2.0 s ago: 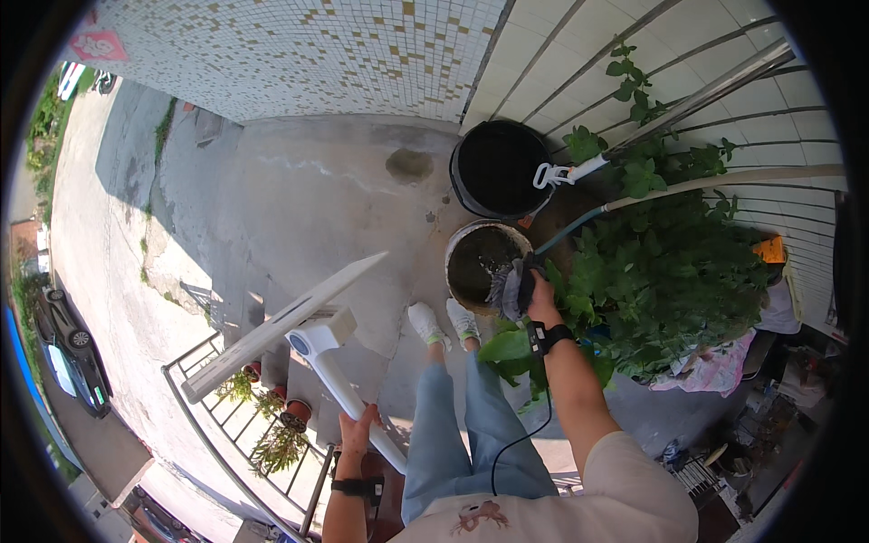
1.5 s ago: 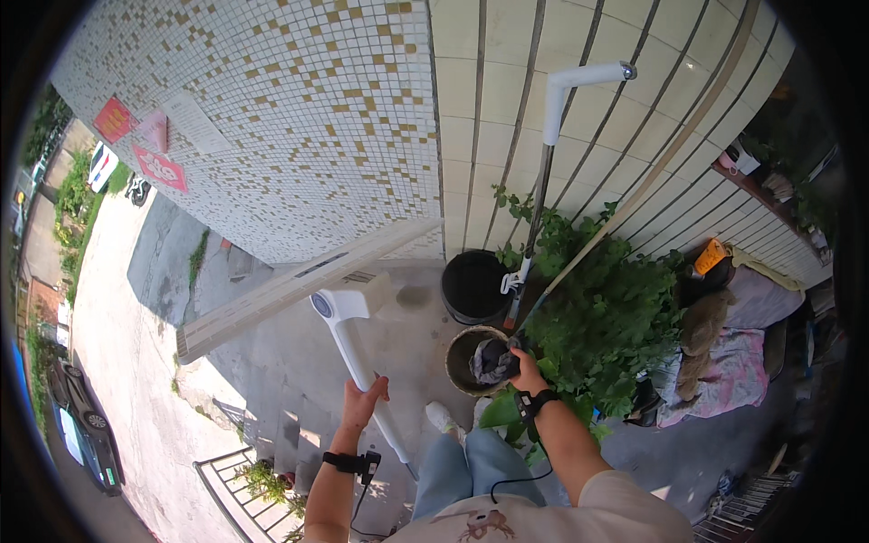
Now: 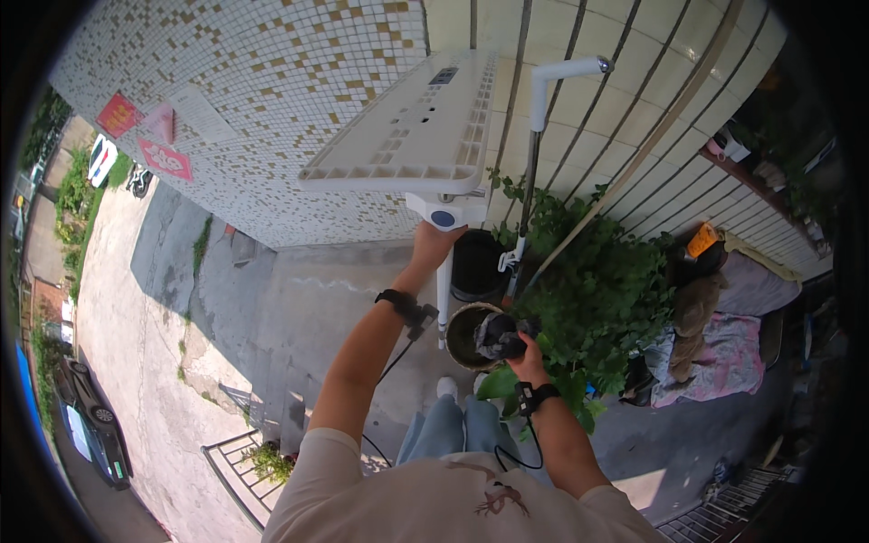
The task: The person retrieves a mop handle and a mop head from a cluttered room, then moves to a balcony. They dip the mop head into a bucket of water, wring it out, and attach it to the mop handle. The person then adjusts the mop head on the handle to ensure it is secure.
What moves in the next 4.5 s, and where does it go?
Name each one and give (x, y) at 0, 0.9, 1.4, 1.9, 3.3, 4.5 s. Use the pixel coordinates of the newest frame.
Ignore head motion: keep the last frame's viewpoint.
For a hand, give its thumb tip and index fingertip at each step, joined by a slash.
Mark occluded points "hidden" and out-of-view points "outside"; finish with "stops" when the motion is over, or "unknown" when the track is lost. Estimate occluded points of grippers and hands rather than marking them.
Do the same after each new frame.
white flat mop with handle: (445, 209) (458, 137) (439, 129) (433, 88) (432, 166) (434, 171)
dark grey chenille mop pad: (502, 337) (504, 329) (511, 321) (510, 328) (510, 324) (505, 305)
left hand: (465, 224)/(455, 212) (467, 158)/(456, 149) (447, 160)/(445, 150) (442, 102)/(440, 99) (436, 198)/(419, 169) (510, 304)/(497, 284)
right hand: (522, 331)/(516, 330) (525, 325)/(519, 322) (530, 318)/(523, 315) (529, 325)/(525, 322) (532, 321)/(527, 319) (528, 291)/(502, 290)

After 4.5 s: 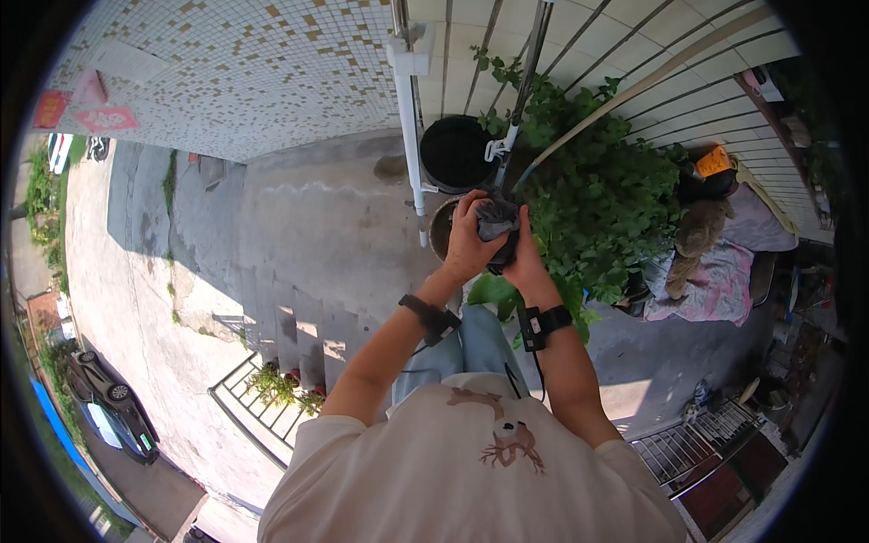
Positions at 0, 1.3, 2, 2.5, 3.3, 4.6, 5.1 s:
white flat mop with handle: (405, 62) (405, 62) (405, 62) (405, 62) (397, 13) (328, 328) (404, 355)
dark grey chenille mop pad: (497, 224) (491, 177) (475, 180) (488, 146) (539, 210) (557, 541) (582, 502)
left hand: (503, 225)/(487, 199) (436, 208)/(422, 191) (464, 174)/(471, 159) (463, 79)/(493, 83) outside (237, 353)/(274, 331) (344, 383)/(350, 320)
right hand: (524, 208)/(492, 205) (557, 173)/(530, 163) (527, 196)/(508, 183) (539, 88)/(505, 82) (582, 227)/(591, 217) outside (619, 527)/(618, 511)

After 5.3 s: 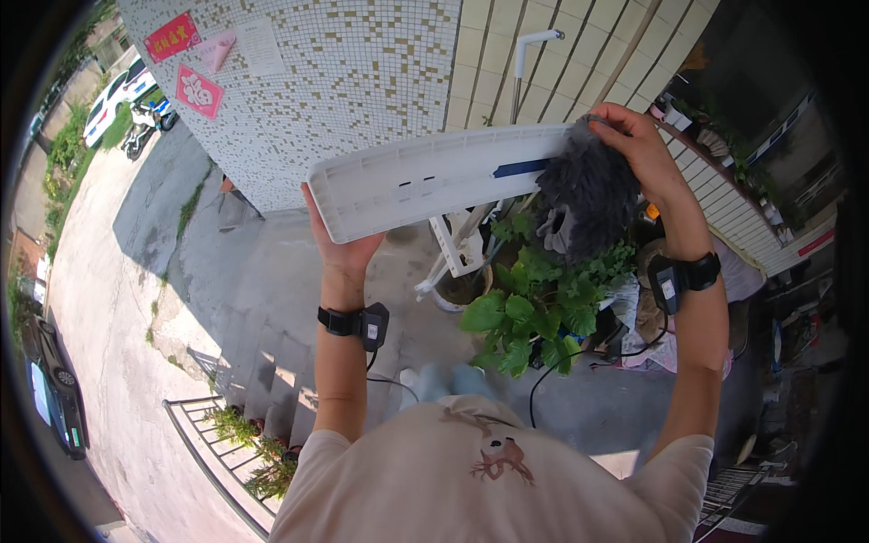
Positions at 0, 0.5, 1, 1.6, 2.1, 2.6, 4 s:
white flat mop with handle: (452, 201) (480, 197) (494, 267) (490, 286) (600, 131) (582, 119) (591, 243)
dark grey chenille mop pad: (589, 190) (605, 210) (537, 209) (489, 194) (472, 204) (475, 220) (429, 174)
left hand: (302, 186)/(352, 156) (412, 145)/(407, 129) (450, 148)/(472, 132) (444, 161)/(460, 141) (422, 182)/(436, 170) (444, 234)/(453, 208) (395, 173)/(404, 157)
right hand: (592, 120)/(585, 124) (617, 149)/(607, 149) (511, 135)/(499, 135) (484, 117)/(493, 114) (483, 131)/(489, 133) (471, 135)/(471, 137) (500, 240)/(519, 186)

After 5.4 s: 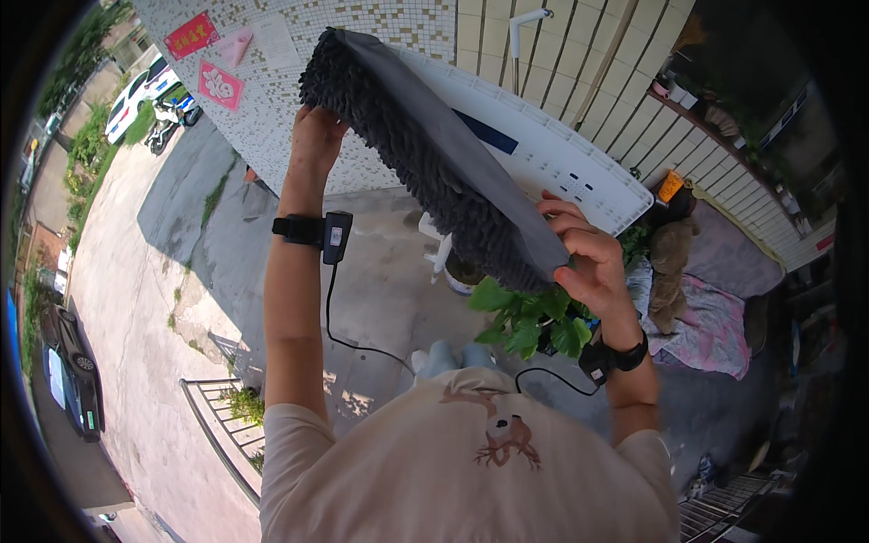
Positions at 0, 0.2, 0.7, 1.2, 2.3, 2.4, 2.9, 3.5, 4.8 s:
white flat mop with handle: (523, 147) (506, 145) (440, 206) (426, 240) (389, 252) (391, 257) (428, 229) (439, 197) (464, 197)
dark grey chenille mop pad: (432, 160) (424, 168) (454, 135) (438, 154) (400, 168) (399, 168) (445, 143) (442, 129) (464, 131)
left hand: (326, 103)/(330, 87) (318, 105)/(322, 86) (305, 120)/(311, 102) (313, 147)/(317, 119) (326, 114)/(323, 99) (327, 96)/(323, 86) (272, 86)/(260, 71) (358, 129)/(359, 148) (331, 78)/(342, 86)
right hand: (557, 272)/(559, 261) (564, 272)/(558, 261) (616, 160)/(612, 158) (608, 168)/(616, 165) (542, 125)/(560, 136) (536, 126)/(554, 137) (531, 142)/(526, 156) (552, 171)/(533, 177) (556, 184)/(538, 193)

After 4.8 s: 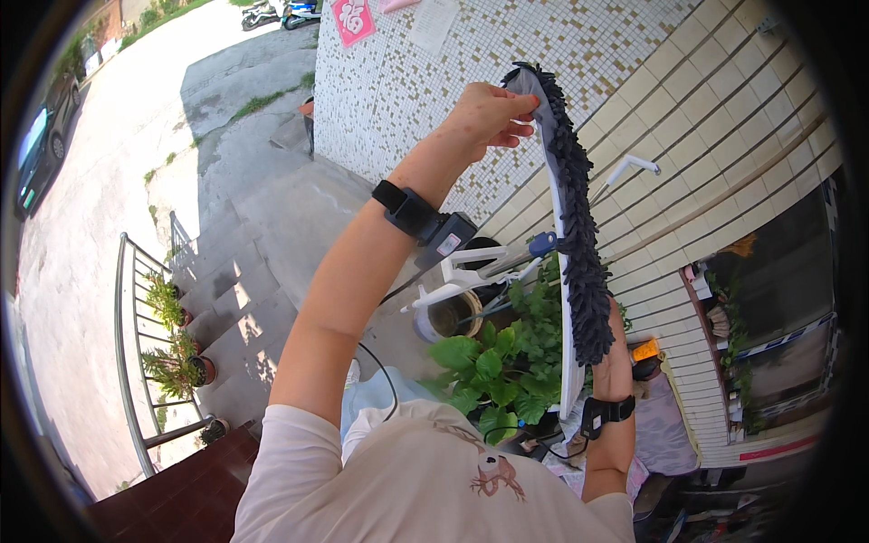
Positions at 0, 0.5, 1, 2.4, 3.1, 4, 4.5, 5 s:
white flat mop with handle: (523, 255) (493, 267) (494, 270) (521, 325) (565, 325) (578, 331) (577, 325) (542, 243)
dark grey chenille mop pad: (577, 210) (551, 200) (527, 193) (531, 190) (583, 216) (602, 213) (596, 202) (612, 197)
left hand: (536, 99)/(529, 109) (495, 75)/(501, 88) (525, 224)/(538, 192) (541, 316)/(500, 242) (554, 226)/(545, 207) (566, 256)/(575, 207) (558, 301)/(561, 297) (570, 259)/(577, 254)
right hand: (597, 290)/(581, 289) (575, 282)/(567, 279) (568, 264)/(557, 262) (553, 223)/(534, 220) (618, 253)/(609, 248) (617, 250)/(620, 243) (620, 256)/(619, 254) (643, 272)/(633, 255)

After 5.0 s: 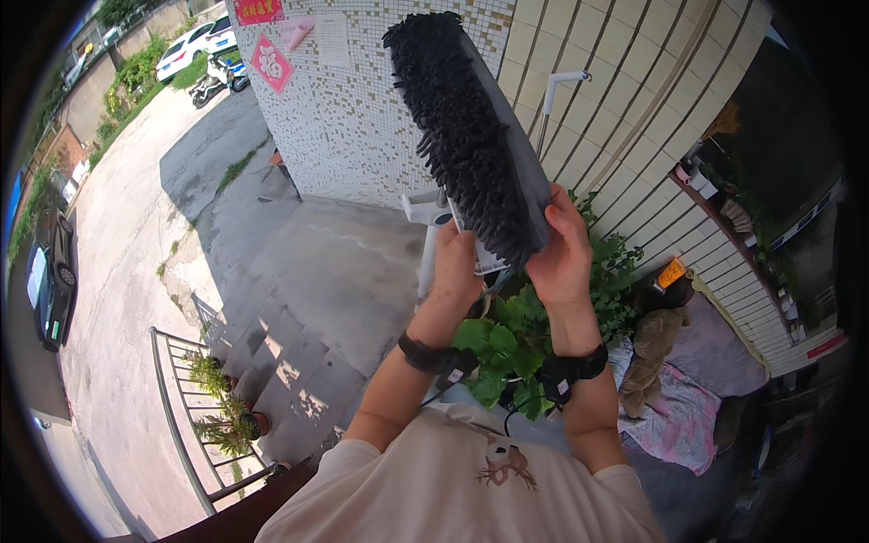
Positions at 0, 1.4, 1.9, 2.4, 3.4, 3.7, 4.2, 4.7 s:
white flat mop with handle: (441, 214) (473, 198) (475, 198) (467, 195) (476, 207) (467, 212) (451, 212) hidden
dark grey chenille mop pad: (468, 136) (521, 170) (531, 155) (527, 143) (545, 162) (531, 173) (512, 192) (496, 200)
left hand: (480, 219)/(491, 210) (503, 223)/(513, 213) (507, 211)/(518, 203) (501, 223)/(504, 204) (487, 247)/(494, 234) (463, 261)/(475, 249) (445, 283)/(444, 275) (423, 276)/(432, 274)
right hand: (549, 205)/(534, 188) (568, 259)/(557, 247) (567, 260)/(550, 235) (572, 226)/(550, 213) (550, 240)/(542, 226) (550, 246)/(539, 232) (533, 254)/(522, 236) (526, 263)/(506, 242)

